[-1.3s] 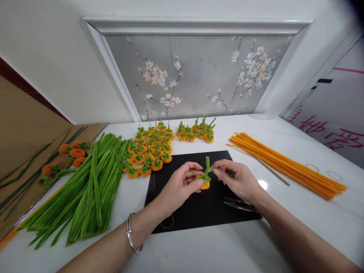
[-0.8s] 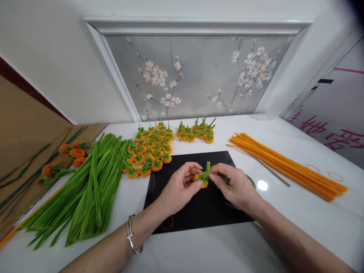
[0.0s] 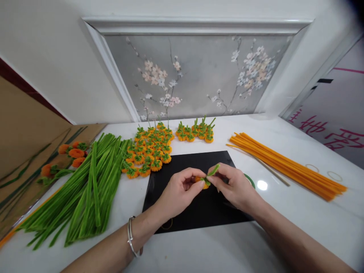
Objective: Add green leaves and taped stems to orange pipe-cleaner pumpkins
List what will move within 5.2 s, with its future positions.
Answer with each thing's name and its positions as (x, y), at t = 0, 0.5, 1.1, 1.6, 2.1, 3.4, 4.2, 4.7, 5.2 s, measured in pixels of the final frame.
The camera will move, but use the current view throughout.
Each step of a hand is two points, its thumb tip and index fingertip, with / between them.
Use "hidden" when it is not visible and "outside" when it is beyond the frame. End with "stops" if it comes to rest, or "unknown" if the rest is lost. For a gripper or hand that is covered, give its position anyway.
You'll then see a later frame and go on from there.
orange pipe-cleaner pumpkin with green leaves and stem: (204, 181) (205, 184) (204, 185) (206, 191) (204, 189) (203, 188) (202, 188) (202, 188) (205, 184)
left hand: (205, 181)/(207, 178) (207, 183)/(205, 179) (210, 187)/(207, 181) (210, 188)/(206, 185) (209, 189)/(207, 185) (203, 188)/(204, 188) (203, 184)/(205, 187) (201, 183)/(205, 188) (202, 181)/(207, 186)
right hand: (210, 176)/(210, 180) (210, 177)/(214, 186) (210, 182)/(206, 185) (210, 184)/(206, 191) (209, 183)/(210, 187) (210, 183)/(205, 185) stops

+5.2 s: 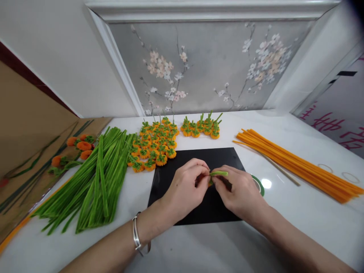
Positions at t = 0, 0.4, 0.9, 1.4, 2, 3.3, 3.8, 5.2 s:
orange pipe-cleaner pumpkin with green leaves and stem: (210, 180) (209, 182) (209, 186) (206, 180) (209, 173) (204, 172) (201, 170) (204, 178)
strip of green floral tape: hidden hidden hidden (210, 176) (217, 184) (211, 172) (206, 170) (212, 191)
left hand: (208, 176)/(212, 182) (209, 174)/(212, 176) (215, 182)/(218, 178) (207, 170)/(205, 180) (207, 173)/(209, 180) (206, 163)/(203, 175) (203, 162)/(200, 172) (213, 181)/(204, 186)
right hand: (216, 177)/(211, 182) (217, 177)/(211, 180) (217, 179)/(211, 181) (215, 175)/(215, 172) (214, 171)/(215, 179) (214, 172)/(211, 162) (209, 173)/(212, 160) (210, 175)/(209, 181)

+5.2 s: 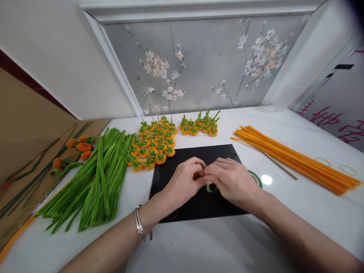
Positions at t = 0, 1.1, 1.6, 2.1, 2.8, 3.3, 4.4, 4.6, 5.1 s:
orange pipe-cleaner pumpkin with green leaves and stem: (202, 175) (202, 180) (203, 175) (203, 173) (204, 174) (203, 171) (206, 169) (204, 167) (205, 177)
strip of green floral tape: (210, 187) (206, 175) (206, 172) (214, 170) (217, 172) (211, 168) (213, 169) (211, 168) (214, 174)
left hand: (211, 178)/(203, 183) (205, 173)/(206, 178) (201, 167)/(208, 176) (199, 165)/(206, 172) (206, 169)/(211, 171) (203, 162)/(205, 167) (204, 161)/(210, 162) (213, 174)/(210, 163) (206, 162)/(212, 166)
right hand: (208, 172)/(207, 178) (211, 175)/(211, 183) (211, 173)/(214, 181) (209, 169)/(205, 173) (211, 170)/(208, 171) (209, 171)/(203, 171) (212, 167)/(208, 169) (212, 166)/(212, 171) (211, 174)/(209, 178)

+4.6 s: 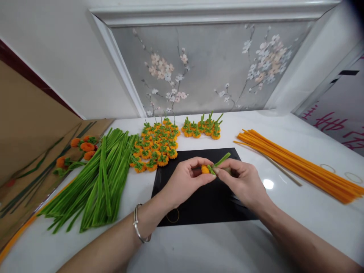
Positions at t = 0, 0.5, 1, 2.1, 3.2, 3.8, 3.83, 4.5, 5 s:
orange pipe-cleaner pumpkin with green leaves and stem: (208, 170) (209, 180) (209, 183) (208, 191) (205, 196) (208, 197) (208, 198) (206, 195) (207, 195)
strip of green floral tape: (215, 171) (218, 177) (219, 177) (218, 187) (214, 189) (219, 194) (219, 194) (212, 188) (214, 187)
left hand: (217, 177)/(214, 166) (210, 165)/(216, 169) (215, 177)/(218, 175) (211, 180)/(212, 189) (210, 189)/(208, 191) (211, 188)/(214, 193) (212, 188)/(215, 193) (210, 190)/(210, 192) (212, 185)/(208, 190)
right hand: (215, 169)/(216, 175) (214, 177)/(213, 181) (215, 177)/(218, 182) (213, 173)/(222, 185) (218, 184)/(223, 193) (211, 180)/(222, 192) (211, 180)/(221, 193) (215, 186)/(213, 184) (218, 186)/(214, 175)

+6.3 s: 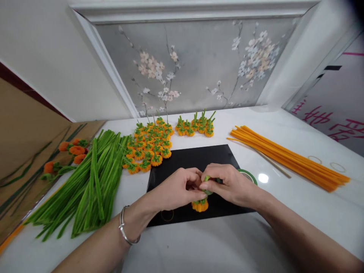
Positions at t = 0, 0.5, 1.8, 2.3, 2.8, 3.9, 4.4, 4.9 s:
orange pipe-cleaner pumpkin with green leaves and stem: (200, 203) (199, 205) (198, 194) (196, 192) (197, 198) (194, 189) (198, 195) (199, 195)
strip of green floral tape: (208, 192) (209, 190) (204, 182) (206, 183) (216, 190) (204, 186) stops
left hand: (206, 195)/(203, 197) (207, 195)/(202, 195) (210, 185)/(202, 188) (208, 185)/(205, 191) (209, 191)/(199, 196) (211, 194)/(197, 190) (203, 183)/(204, 198) (206, 191)/(203, 195)
right hand: (203, 184)/(209, 192) (206, 179)/(207, 187) (205, 178)/(206, 179) (207, 177)/(209, 186) (206, 174)/(211, 185) (204, 182)/(209, 193) (205, 178)/(210, 191) (205, 179)/(212, 191)

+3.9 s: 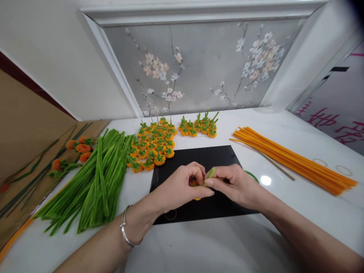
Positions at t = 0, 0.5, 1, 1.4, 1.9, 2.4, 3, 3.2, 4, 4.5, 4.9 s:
orange pipe-cleaner pumpkin with green leaves and stem: (197, 188) (202, 195) (202, 195) (201, 189) (200, 187) (199, 196) (199, 195) (198, 194) (199, 195) (202, 176) (198, 190)
strip of green floral tape: (207, 185) (207, 185) (207, 183) (205, 184) (208, 179) (207, 185) (207, 181) (207, 181) (207, 182) (205, 173) (206, 176)
left hand: (214, 193)/(200, 189) (206, 183)/(207, 197) (209, 191)/(206, 194) (206, 180)/(207, 190) (206, 178)/(215, 175) (209, 188)/(210, 190) (210, 187)/(206, 190) (209, 185)/(205, 188) (206, 188)/(206, 191) (203, 174)/(203, 182) (209, 184)/(212, 176)
right hand: (207, 181)/(212, 193) (208, 178)/(213, 190) (208, 179)/(215, 190) (208, 175)/(221, 187) (210, 174)/(222, 186) (208, 177)/(222, 187) (208, 176)/(221, 188) (207, 177)/(213, 188) (210, 180)/(214, 189) (209, 171)/(211, 179) (208, 174)/(207, 181)

